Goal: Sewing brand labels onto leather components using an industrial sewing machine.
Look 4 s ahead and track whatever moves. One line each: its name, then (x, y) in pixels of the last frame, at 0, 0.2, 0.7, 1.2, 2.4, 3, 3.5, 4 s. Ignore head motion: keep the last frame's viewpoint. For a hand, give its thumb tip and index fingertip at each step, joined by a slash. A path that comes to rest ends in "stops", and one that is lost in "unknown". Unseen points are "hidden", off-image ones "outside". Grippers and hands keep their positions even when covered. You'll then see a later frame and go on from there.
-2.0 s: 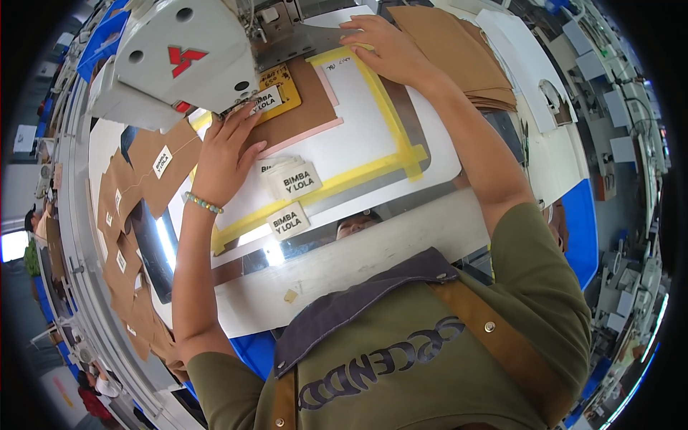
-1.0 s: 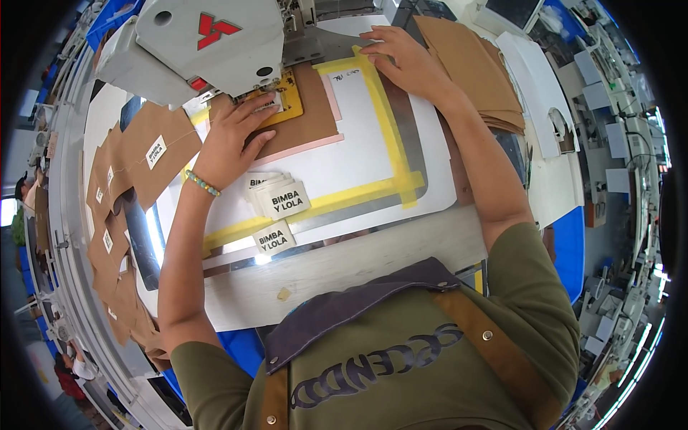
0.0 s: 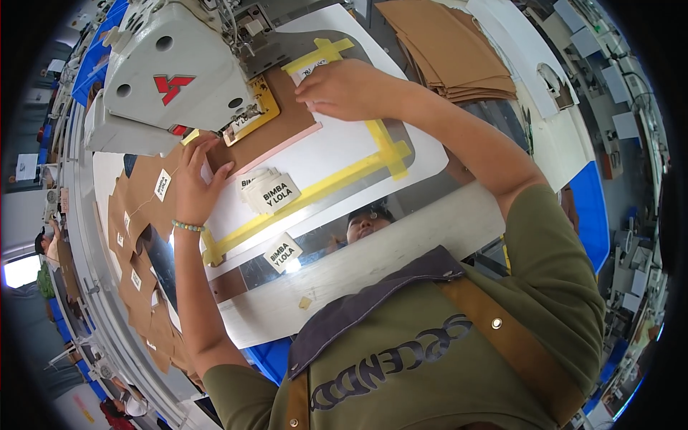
brown leather piece: (261, 121) (257, 123) (257, 138) (182, 172) (169, 200) (172, 180) (168, 189) (168, 189)
brown leather piece: (443, 41) (443, 41) (443, 41) (425, 29) (427, 32) (419, 32) (419, 34) (362, 62)
left hand: (226, 165)/(215, 143) (225, 174)/(215, 145) (233, 171)/(227, 153) (167, 201)/(165, 195) (280, 218)/(262, 183) (185, 193)/(175, 172) (231, 185)/(229, 167) (276, 184)/(274, 157)
right hand: (313, 110)/(306, 102) (312, 120)/(313, 107) (334, 123)/(334, 119) (405, 77)/(401, 67) (421, 64)/(418, 56) (401, 54)/(400, 53) (404, 67)/(409, 34) (350, 119)/(331, 115)

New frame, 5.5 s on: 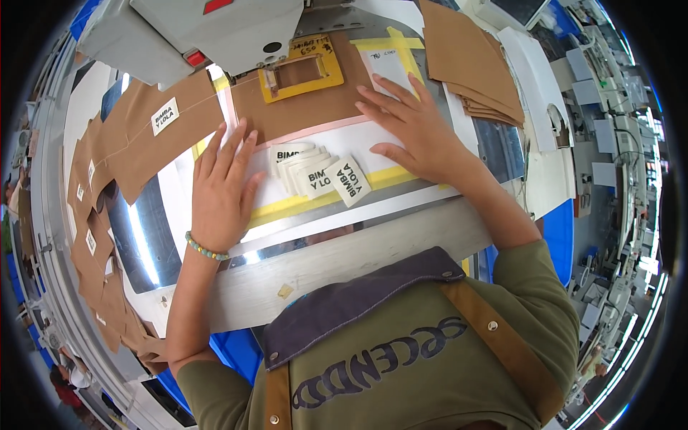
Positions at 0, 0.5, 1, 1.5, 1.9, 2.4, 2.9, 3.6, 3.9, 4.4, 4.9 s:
white BIMBA Y LOLA label: (348, 181) (348, 181) (348, 181) (348, 181) (345, 172) (297, 145) (289, 75) stops
left hand: (254, 174)/(253, 134) (254, 175)/(251, 130) (250, 172)/(246, 132) (251, 175)/(248, 135) (272, 181)/(277, 146) (300, 148)/(311, 133) (256, 123)/(256, 103) (284, 128)/(282, 86) (283, 126)/(282, 85) (266, 123)/(270, 92) (359, 408)/outside
right hand: (373, 150)/(363, 102) (390, 126)/(381, 85) (380, 141)/(364, 104) (378, 151)/(361, 115) (360, 195)/(369, 188) (349, 153)/(345, 130) (319, 81)/(315, 76) (329, 115)/(321, 85) (325, 108)/(316, 81) (329, 89)/(310, 81) (318, 89)/(286, 90)

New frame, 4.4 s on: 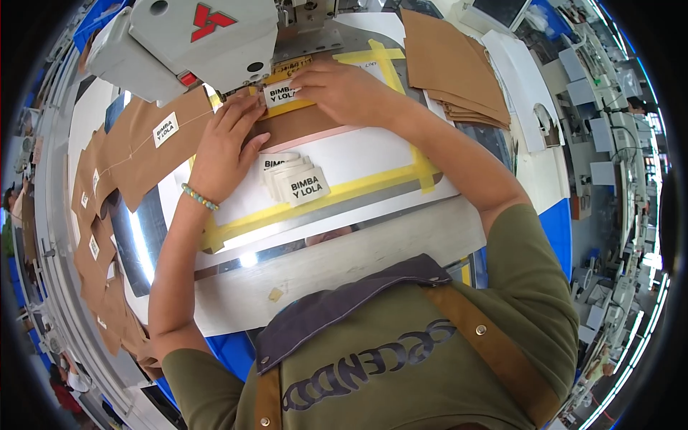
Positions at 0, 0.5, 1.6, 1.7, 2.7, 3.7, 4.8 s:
brown leather piece: (288, 114) (289, 116) (283, 102) (283, 102) (280, 111) (269, 102) (289, 102)
white BIMBA Y LOLA label: (282, 94) (283, 94) (279, 80) (279, 80) (265, 96) (255, 87) (283, 95)
left hand: (259, 136)/(262, 108) (335, 394)/(325, 429) (235, 154)/(238, 124) (230, 150)/(233, 122) (260, 130)/(268, 104) (251, 121)/(256, 94) (235, 135)/(240, 125)
right hand: (316, 103)/(299, 96) (306, 103)/(278, 105) (327, 87)/(305, 76) (337, 82)/(316, 70) (382, 54)/(373, 41) (371, 59)/(362, 49) (336, 129)/(346, 115)

